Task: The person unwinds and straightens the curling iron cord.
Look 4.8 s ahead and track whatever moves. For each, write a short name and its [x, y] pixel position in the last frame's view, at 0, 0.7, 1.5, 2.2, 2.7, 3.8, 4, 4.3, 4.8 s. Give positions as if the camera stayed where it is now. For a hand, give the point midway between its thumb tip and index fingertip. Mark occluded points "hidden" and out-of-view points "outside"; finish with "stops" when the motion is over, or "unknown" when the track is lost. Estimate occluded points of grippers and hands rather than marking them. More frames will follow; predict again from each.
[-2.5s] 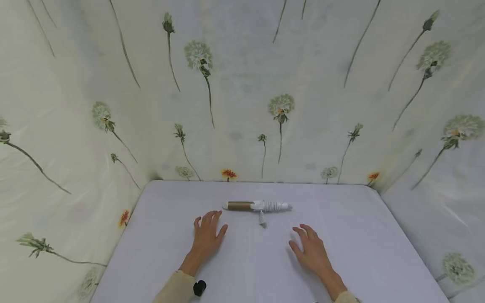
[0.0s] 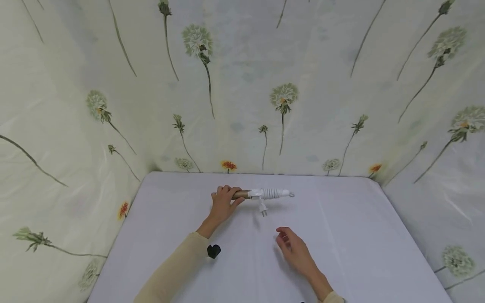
white and gold curling iron with cord: [256, 194] [257, 196] [256, 198] [256, 200] stops
left hand: [252, 192] [254, 195] [254, 198] [251, 198] stops
right hand: [284, 230] [270, 202] [278, 201] [274, 195] [278, 189] [285, 198] [285, 202] [283, 209] [278, 216]

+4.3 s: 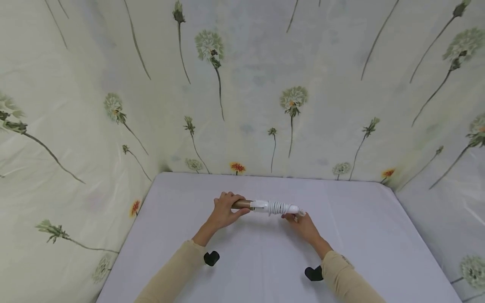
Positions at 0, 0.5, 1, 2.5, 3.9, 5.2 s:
right hand: [290, 212] [285, 219] [281, 225] [278, 232] [296, 195] [296, 220]

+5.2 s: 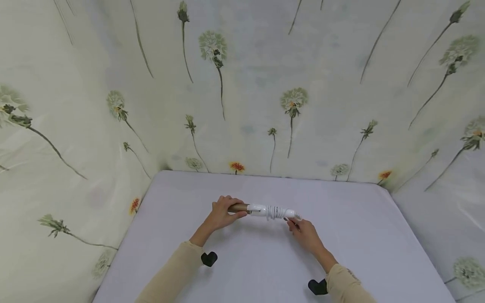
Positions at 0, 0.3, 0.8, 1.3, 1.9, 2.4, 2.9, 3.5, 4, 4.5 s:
right hand: [294, 219] [290, 223] [285, 230] [283, 236] [279, 238] [283, 226] [293, 204] [296, 195] [295, 205] [286, 225]

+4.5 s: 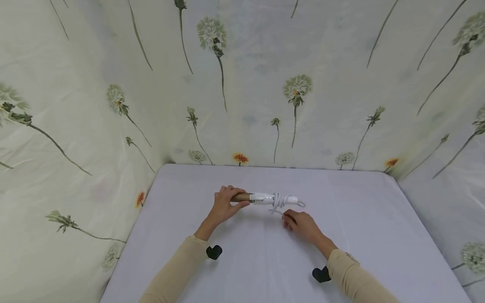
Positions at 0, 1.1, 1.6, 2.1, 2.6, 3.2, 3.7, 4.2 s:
right hand: [290, 216] [286, 233] [289, 225] [294, 210] [300, 192] [305, 188] [302, 208] [295, 222]

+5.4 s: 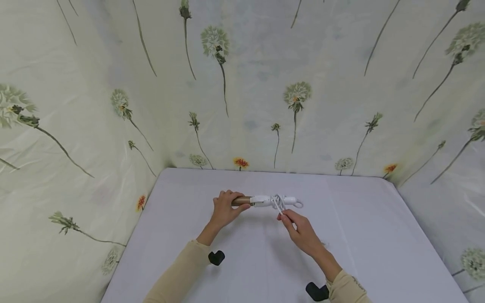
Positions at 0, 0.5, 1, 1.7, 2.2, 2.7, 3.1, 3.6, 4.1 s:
right hand: [287, 216] [295, 205] [298, 195] [301, 193] [300, 202] [296, 211] [293, 220] [292, 227] [290, 234]

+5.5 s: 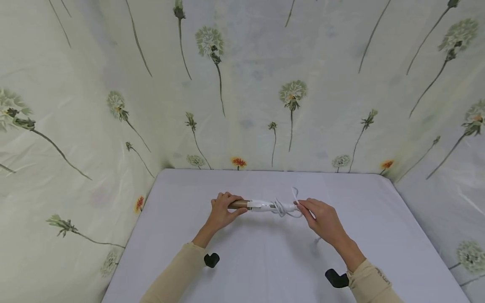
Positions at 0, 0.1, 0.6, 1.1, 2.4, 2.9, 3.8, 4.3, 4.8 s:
right hand: [305, 204] [306, 202] [307, 193] [306, 210] [277, 226] [281, 223] [289, 214] [291, 200] [294, 191]

